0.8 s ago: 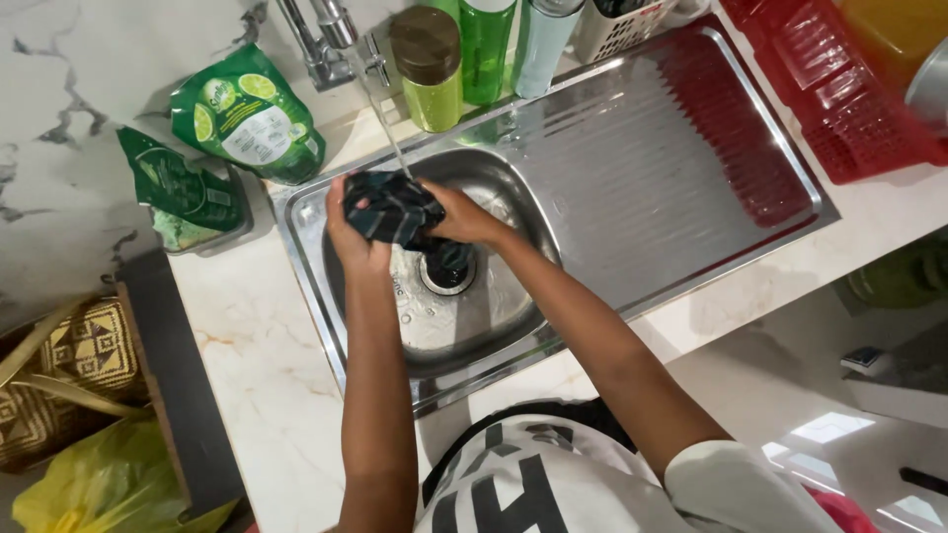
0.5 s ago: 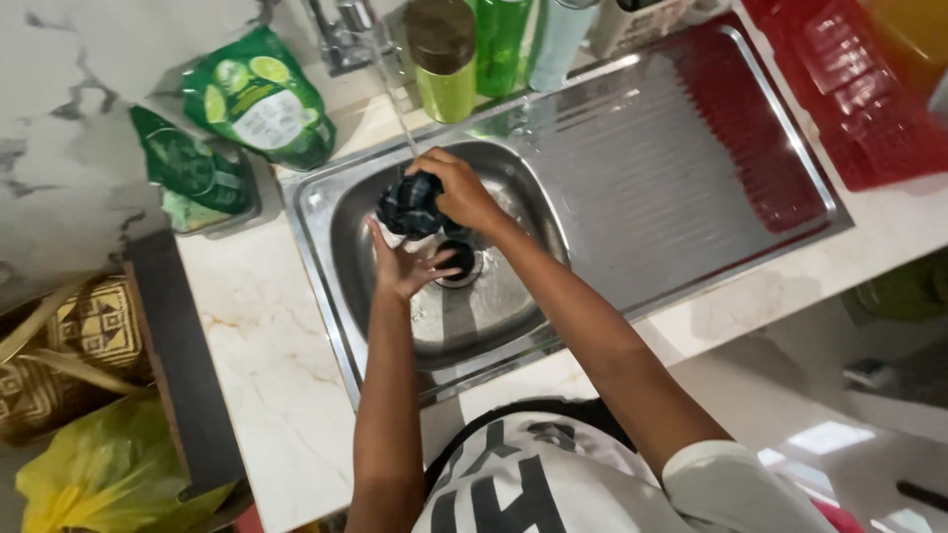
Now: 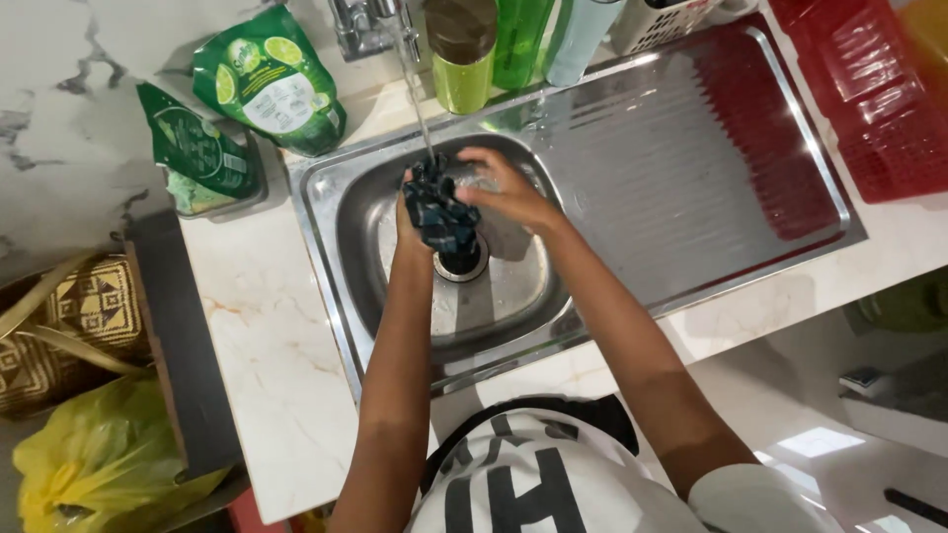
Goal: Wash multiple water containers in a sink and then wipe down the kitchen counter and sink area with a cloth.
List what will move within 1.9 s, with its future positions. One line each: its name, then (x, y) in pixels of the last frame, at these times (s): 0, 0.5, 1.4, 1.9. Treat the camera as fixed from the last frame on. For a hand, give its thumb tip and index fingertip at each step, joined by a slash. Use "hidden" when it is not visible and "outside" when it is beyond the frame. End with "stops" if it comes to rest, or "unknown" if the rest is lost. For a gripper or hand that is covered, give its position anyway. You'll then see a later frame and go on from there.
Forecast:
dark plaid cloth: (440, 210) (435, 256) (429, 263) (423, 272)
left hand: (416, 168)/(440, 176) (399, 204)/(426, 208) (430, 225)/(434, 213) (412, 208)/(425, 208)
right hand: (455, 205)/(454, 162) (434, 281)/(433, 263) (414, 280)/(417, 261) (420, 305)/(420, 300)

